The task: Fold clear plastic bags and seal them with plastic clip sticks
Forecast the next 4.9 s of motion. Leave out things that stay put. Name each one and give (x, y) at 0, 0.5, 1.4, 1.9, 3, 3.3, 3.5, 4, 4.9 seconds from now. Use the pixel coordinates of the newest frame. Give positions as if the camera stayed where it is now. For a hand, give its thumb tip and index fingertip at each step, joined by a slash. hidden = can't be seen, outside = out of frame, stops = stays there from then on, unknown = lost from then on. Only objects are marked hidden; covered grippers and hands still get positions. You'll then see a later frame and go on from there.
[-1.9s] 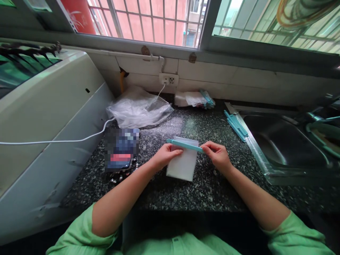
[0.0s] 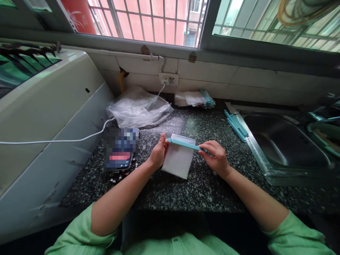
teal clip stick: (183, 144) (185, 145) (185, 145) (185, 145) (186, 144) (186, 144) (186, 144) (187, 143) (197, 144)
left hand: (166, 130)/(182, 142) (173, 136)/(179, 145) (172, 136)/(178, 144) (171, 135)/(178, 143) (171, 136)/(174, 144) (172, 136)/(174, 143) (172, 135)/(175, 143) (170, 135)/(175, 141) (169, 133)/(175, 140)
right hand: (199, 150)/(197, 147) (198, 151)/(197, 148) (200, 150)/(197, 147) (200, 150)/(197, 147) (203, 149)/(199, 145) (203, 149)/(200, 145) (203, 148)/(201, 145) (205, 147)/(203, 143) (209, 147)/(208, 144)

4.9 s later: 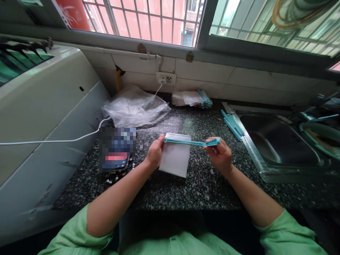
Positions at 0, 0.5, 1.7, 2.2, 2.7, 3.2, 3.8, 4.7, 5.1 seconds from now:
teal clip stick: (194, 143) (201, 144) (207, 143) (205, 142) (205, 144) (206, 145) stops
left hand: (166, 133)/(172, 139) (165, 133)/(170, 139) (161, 132)/(166, 134) (161, 131)/(166, 134) (163, 132)/(165, 136) (164, 132)/(168, 137) (171, 136)/(173, 140) (178, 145)/(176, 145) (181, 148)/(179, 149)

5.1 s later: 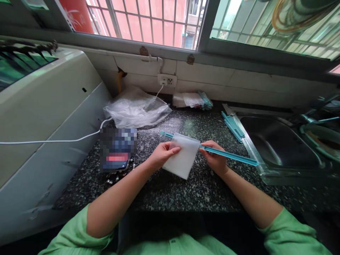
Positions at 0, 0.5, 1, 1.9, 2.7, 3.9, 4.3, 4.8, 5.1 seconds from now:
teal clip stick: (206, 148) (203, 150) (202, 148) (200, 147) (196, 143) (180, 143) stops
left hand: (182, 149)/(180, 150) (179, 143)/(179, 145) (179, 143)/(177, 145) (178, 143)/(177, 146) (180, 144)/(179, 148) (182, 147)/(181, 150) (182, 148)/(181, 151) (178, 144)/(177, 147) (174, 138)/(168, 148)
right hand: (200, 148)/(201, 147) (197, 150)/(198, 148) (199, 149)/(200, 146) (202, 149)/(202, 149) (201, 150)/(200, 148) (196, 151)/(194, 149) stops

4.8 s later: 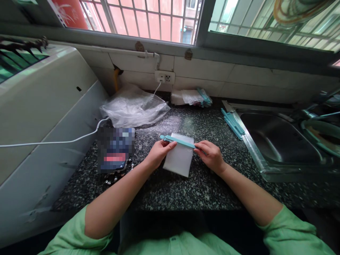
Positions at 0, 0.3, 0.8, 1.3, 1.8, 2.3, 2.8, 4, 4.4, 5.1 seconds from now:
folded clear plastic bag: (179, 156) (179, 156) (182, 156) (184, 155) (184, 155) (184, 155) (185, 150) (181, 160) (178, 167) (174, 164)
teal clip stick: (178, 141) (178, 142) (181, 144) (183, 143) (184, 144) (184, 143) (187, 139) (186, 138) (181, 147) (176, 144)
left hand: (177, 143)/(176, 145) (173, 137)/(166, 147) (175, 140)/(170, 147) (176, 141)/(172, 146) (176, 141)/(174, 143) (176, 140)/(174, 144) (179, 144)/(177, 147) (181, 150)/(181, 152) (176, 145)/(176, 147) (175, 141)/(169, 148)
right hand: (195, 149)/(193, 147) (196, 149)/(193, 147) (195, 148)/(195, 147) (196, 148)/(196, 148) (197, 147)/(197, 147) (197, 147)/(197, 147) (200, 144)/(200, 145) (199, 144)/(200, 145) (193, 152)/(194, 150) (193, 146)/(192, 142)

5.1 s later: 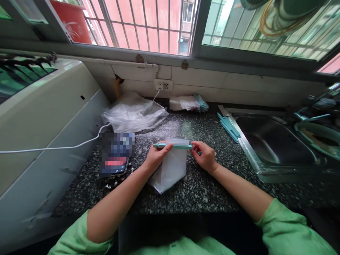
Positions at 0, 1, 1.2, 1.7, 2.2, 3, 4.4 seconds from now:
folded clear plastic bag: (172, 166) (178, 137) (181, 126) (187, 108) (190, 100) (187, 102) (187, 102)
teal clip stick: (174, 147) (184, 121) (191, 112) (204, 100) (206, 98) (204, 102) (204, 102)
crinkled clear plastic bag: (135, 115) (135, 115) (135, 115) (135, 115) (135, 115) (136, 114) (185, 138)
left hand: (173, 144)/(168, 151) (174, 143)/(174, 145) (174, 135)/(174, 135) (175, 116)/(174, 118) (179, 111)/(173, 100) (166, 121)/(165, 114) (157, 134)/(158, 129)
right hand: (191, 149)/(190, 145) (193, 128)/(193, 126) (198, 122)/(198, 121) (205, 112)/(206, 112) (204, 107)/(206, 110) (176, 119)/(177, 115) (215, 149)/(213, 149)

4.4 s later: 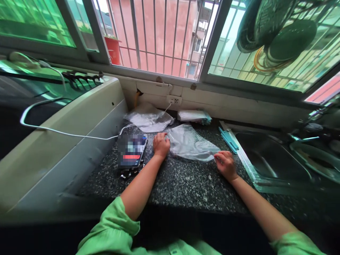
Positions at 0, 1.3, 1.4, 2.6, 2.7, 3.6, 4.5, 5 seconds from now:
crinkled clear plastic bag: (190, 144) (189, 143) (189, 141) (188, 144) (188, 143) (188, 163) (185, 163) (180, 162)
left hand: (167, 138)/(167, 134) (164, 136)/(164, 133) (163, 135)/(163, 133) (159, 131)/(160, 129) (159, 130)/(161, 128) (158, 172)/(156, 167) (164, 176)/(157, 179) (155, 195)/(155, 196)
right hand: (216, 157)/(214, 157) (224, 142)/(222, 139) (224, 143)/(222, 140) (222, 140)/(222, 140) (225, 139)/(225, 140) (226, 169)/(226, 172) (219, 164)/(220, 164) (211, 154)/(212, 156)

